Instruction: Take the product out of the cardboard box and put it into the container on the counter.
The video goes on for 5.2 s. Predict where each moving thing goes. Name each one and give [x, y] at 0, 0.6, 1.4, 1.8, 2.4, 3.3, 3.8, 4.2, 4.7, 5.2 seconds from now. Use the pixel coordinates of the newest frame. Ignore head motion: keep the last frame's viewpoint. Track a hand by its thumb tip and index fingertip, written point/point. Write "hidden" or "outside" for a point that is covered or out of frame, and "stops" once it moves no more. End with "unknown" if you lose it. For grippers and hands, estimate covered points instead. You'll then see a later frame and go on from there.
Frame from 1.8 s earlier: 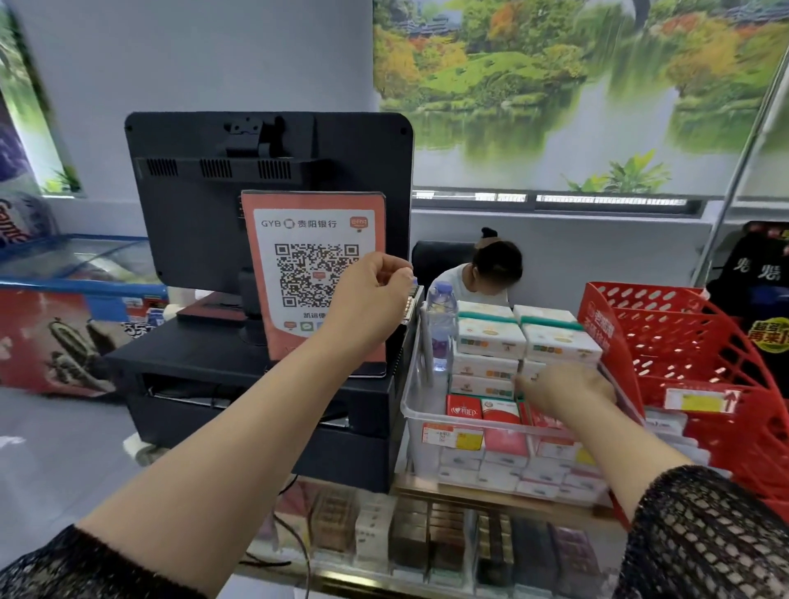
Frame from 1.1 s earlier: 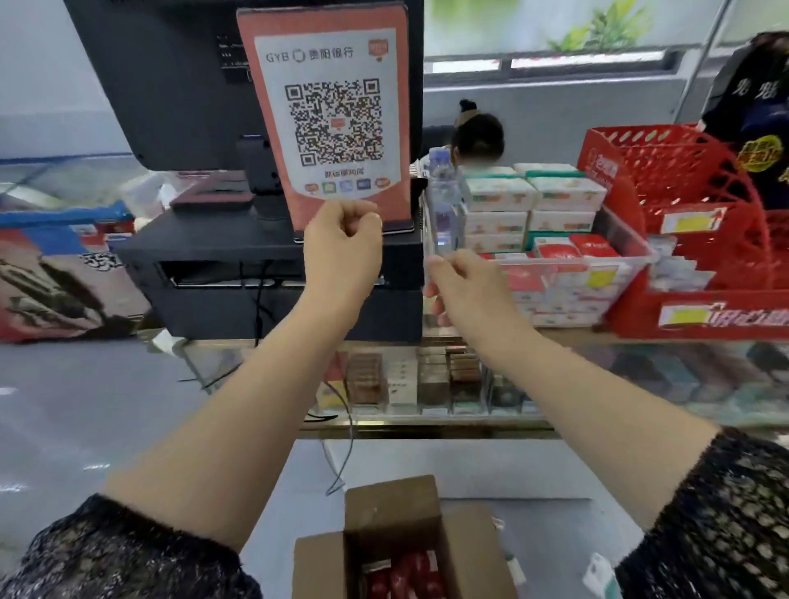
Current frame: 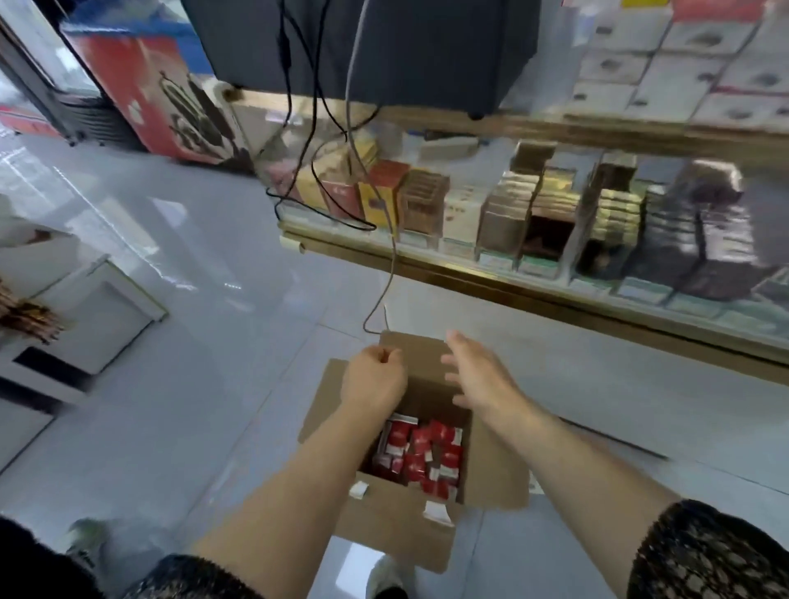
red and white tissue pack: hidden [410, 485] [410, 485] hidden hidden [400, 289] hidden hidden outside outside
left hand: [400, 349]/[408, 359] [403, 421]/[401, 419] [421, 467]/[419, 446] unknown
right hand: [447, 326]/[438, 336] [431, 407]/[425, 409] [445, 426]/[440, 431] [439, 428]/[435, 430] [425, 411]/[424, 416] [421, 272]/[431, 273] outside unknown

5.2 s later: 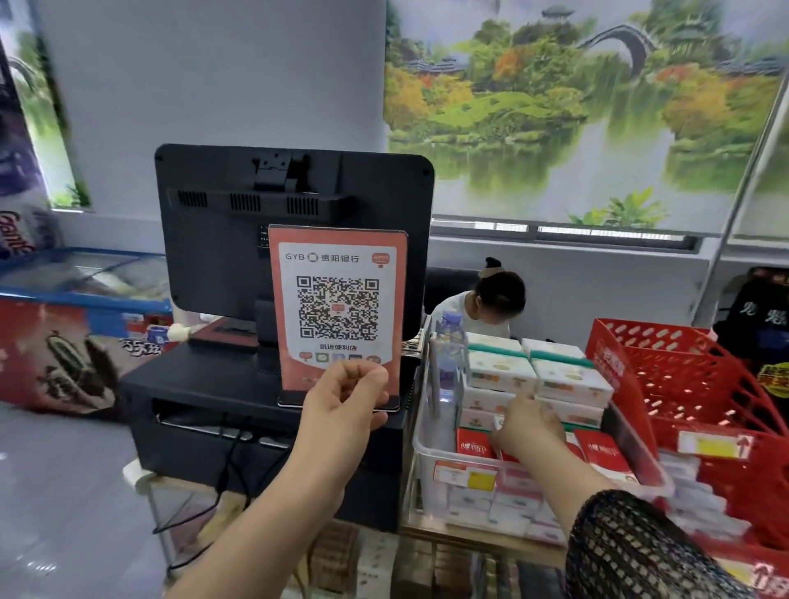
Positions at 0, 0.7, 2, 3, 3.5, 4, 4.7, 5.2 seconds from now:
left hand: [378, 368]/[382, 374] [373, 382]/[378, 387] outside outside outside outside outside outside
right hand: [500, 430]/[530, 397] [479, 399]/[500, 403] outside outside outside outside outside outside/[387, 567]

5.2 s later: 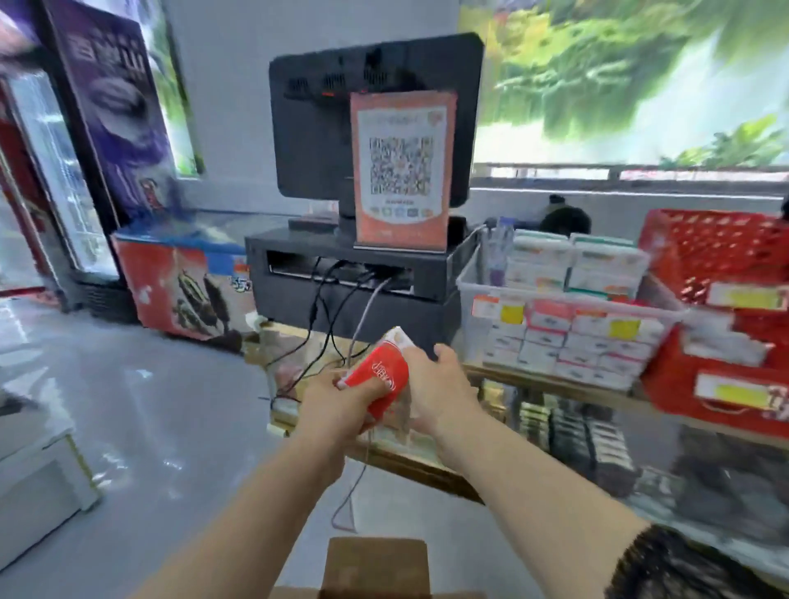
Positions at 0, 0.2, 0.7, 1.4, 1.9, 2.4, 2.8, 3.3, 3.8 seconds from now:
red and white tissue pack: [378, 372] [424, 267] [517, 167] [512, 297] [508, 307] [508, 307] [515, 302] stops
left hand: [388, 382]/[370, 376] [444, 286]/[411, 270] [521, 188]/[509, 143] [414, 172]/[421, 137] [413, 180]/[421, 147] [417, 190]/[427, 160] [445, 189]/[453, 162] [461, 244]/[463, 220] [407, 471]/[409, 459]
right hand: [402, 338]/[427, 338] [441, 238]/[472, 242] [521, 151]/[543, 151] [492, 269]/[521, 257] [491, 289]/[520, 270] [484, 284]/[511, 282] [496, 208]/[507, 235] [510, 184]/[495, 204] [439, 430]/[435, 440]

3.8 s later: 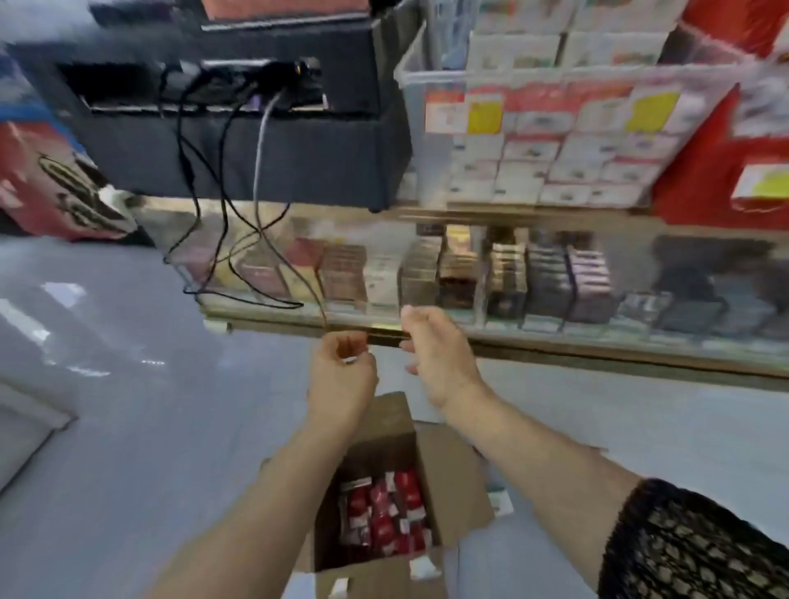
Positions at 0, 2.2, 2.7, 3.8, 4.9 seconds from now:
red and white tissue pack: hidden [367, 476] [336, 350] outside [655, 76]
left hand: [368, 351]/[368, 338] [369, 481]/[369, 480] [346, 367]/[345, 354] outside outside
right hand: [400, 300]/[397, 312] [374, 442]/[373, 444] [329, 300]/[366, 268] outside [633, 31]/[667, 36]

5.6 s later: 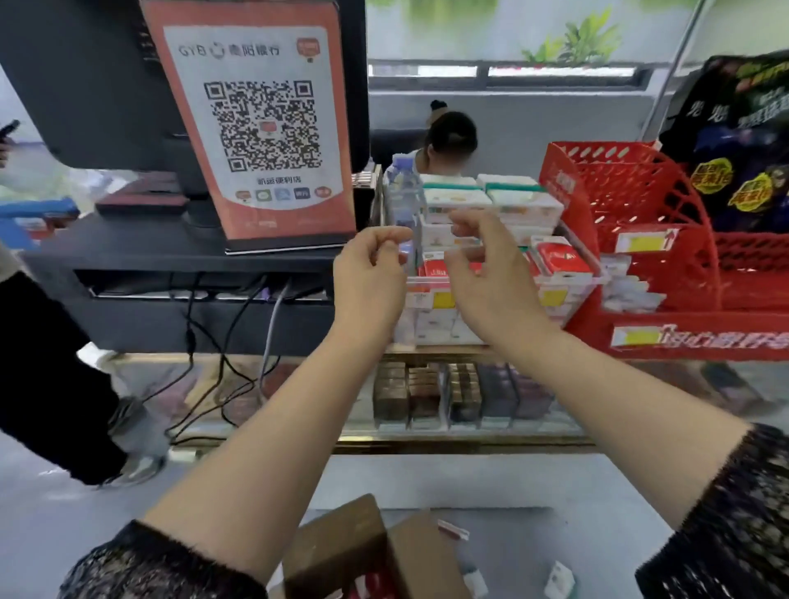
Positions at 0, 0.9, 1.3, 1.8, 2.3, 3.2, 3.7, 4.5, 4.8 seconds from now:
red and white tissue pack: hidden outside outside [388, 597] outside [367, 539] [466, 260] [519, 204] [505, 245]
left hand: [383, 239]/[412, 231] [347, 574]/[358, 574] [349, 598]/[355, 593] [380, 587]/[390, 597] [369, 581]/[380, 585] [372, 532]/[333, 538] [436, 315]/[412, 292] [403, 144]/[385, 111] [411, 128]/[403, 101]
right hand: [450, 247]/[447, 212] [393, 550]/[383, 544] [378, 585]/[370, 582] [392, 590]/[392, 595] [383, 595]/[380, 593] [400, 479]/[400, 442] [407, 262]/[452, 195] [505, 206]/[556, 170] [491, 248]/[518, 218]

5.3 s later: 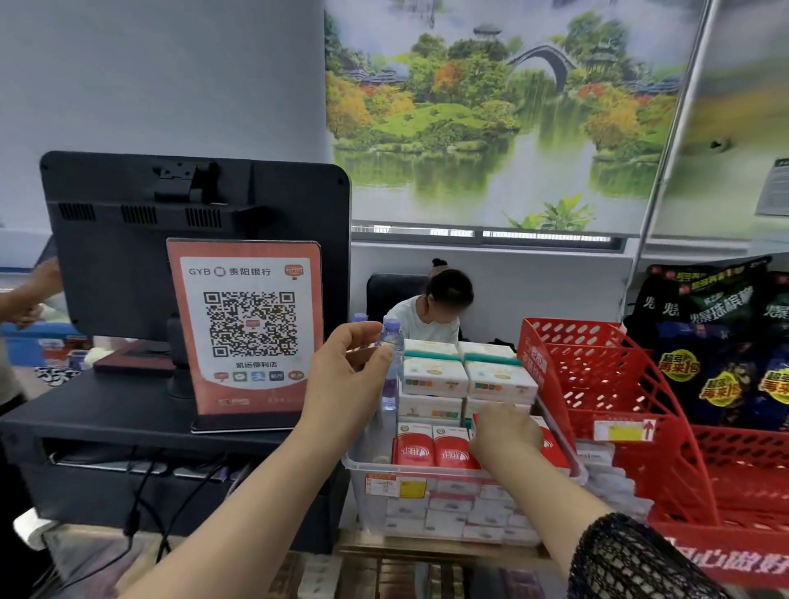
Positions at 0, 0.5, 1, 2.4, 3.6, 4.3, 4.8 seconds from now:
left hand: [386, 341]/[381, 320] [351, 345]/[349, 319] [295, 401]/[291, 369] outside outside outside [245, 598]/[259, 582]
right hand: [486, 428]/[487, 417] [417, 341]/[422, 345] [355, 359]/[353, 365] outside outside outside outside/[261, 562]

